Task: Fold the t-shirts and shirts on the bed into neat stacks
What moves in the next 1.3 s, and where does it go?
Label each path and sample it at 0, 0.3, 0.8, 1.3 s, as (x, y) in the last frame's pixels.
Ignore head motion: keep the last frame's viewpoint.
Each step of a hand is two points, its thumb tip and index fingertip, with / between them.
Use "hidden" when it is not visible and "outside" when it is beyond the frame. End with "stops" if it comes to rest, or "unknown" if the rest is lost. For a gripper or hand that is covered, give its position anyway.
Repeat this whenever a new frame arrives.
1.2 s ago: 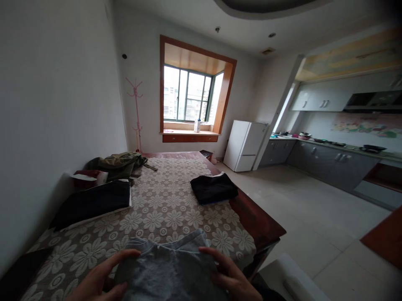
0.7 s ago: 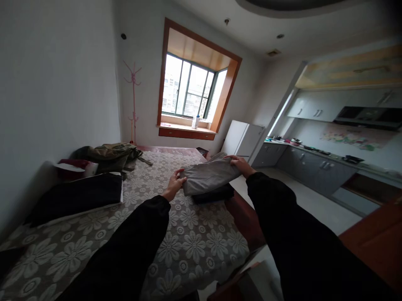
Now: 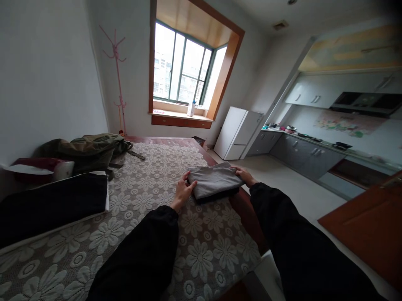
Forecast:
left hand: (197, 182)/(190, 173) (198, 184)/(191, 172) (198, 186)/(190, 171) (201, 190)/(195, 176)
right hand: (237, 175)/(229, 170) (237, 172)/(229, 169) (236, 177)/(230, 170) (200, 171)/(199, 165)

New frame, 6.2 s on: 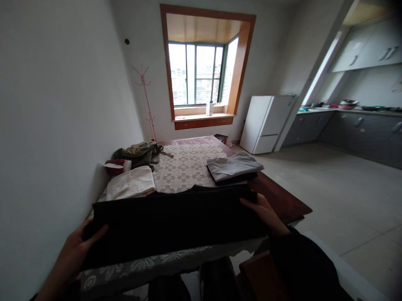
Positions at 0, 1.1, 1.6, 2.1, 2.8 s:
black t-shirt: (176, 224) (175, 201) (171, 197) (177, 227) (174, 224)
left hand: (110, 219)/(108, 212) (130, 199)/(127, 197) (105, 210)/(102, 210) (101, 239)/(104, 238) (123, 203)/(126, 197)
right hand: (239, 199)/(239, 197) (224, 185)/(224, 183) (241, 190)/(240, 191) (246, 209)/(244, 213) (219, 187)/(222, 182)

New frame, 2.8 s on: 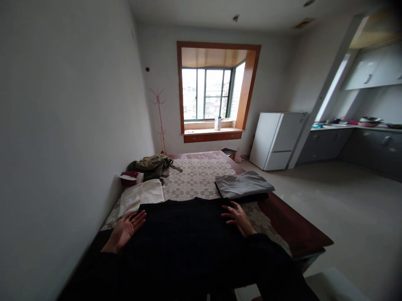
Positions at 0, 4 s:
black t-shirt: (182, 242) (182, 251)
left hand: (135, 216)/(138, 210) (116, 208)/(114, 204)
right hand: (228, 207)/(231, 201) (260, 205)/(261, 202)

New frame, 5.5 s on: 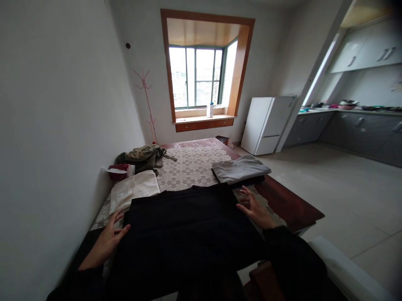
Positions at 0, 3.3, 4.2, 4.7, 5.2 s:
left hand: (130, 222)/(123, 210) (81, 276)/(81, 266) (133, 222)/(130, 220) (129, 223)/(126, 220) (125, 217)/(122, 216)
right hand: (239, 204)/(241, 189) (289, 225)/(286, 223) (237, 204)/(237, 200) (237, 204)/(234, 201) (240, 195)/(243, 193)

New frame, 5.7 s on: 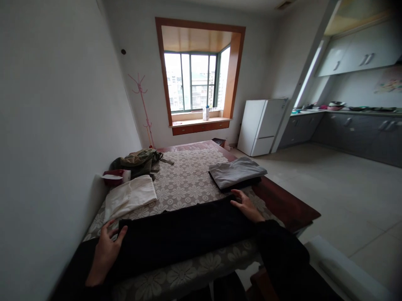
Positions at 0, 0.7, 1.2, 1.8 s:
left hand: (125, 225)/(114, 222) (124, 244)/(123, 232) (183, 235)/(184, 217) (183, 235)/(185, 217)
right hand: (232, 201)/(232, 192) (232, 205)/(226, 200) (186, 226)/(185, 212) (187, 232)/(187, 216)

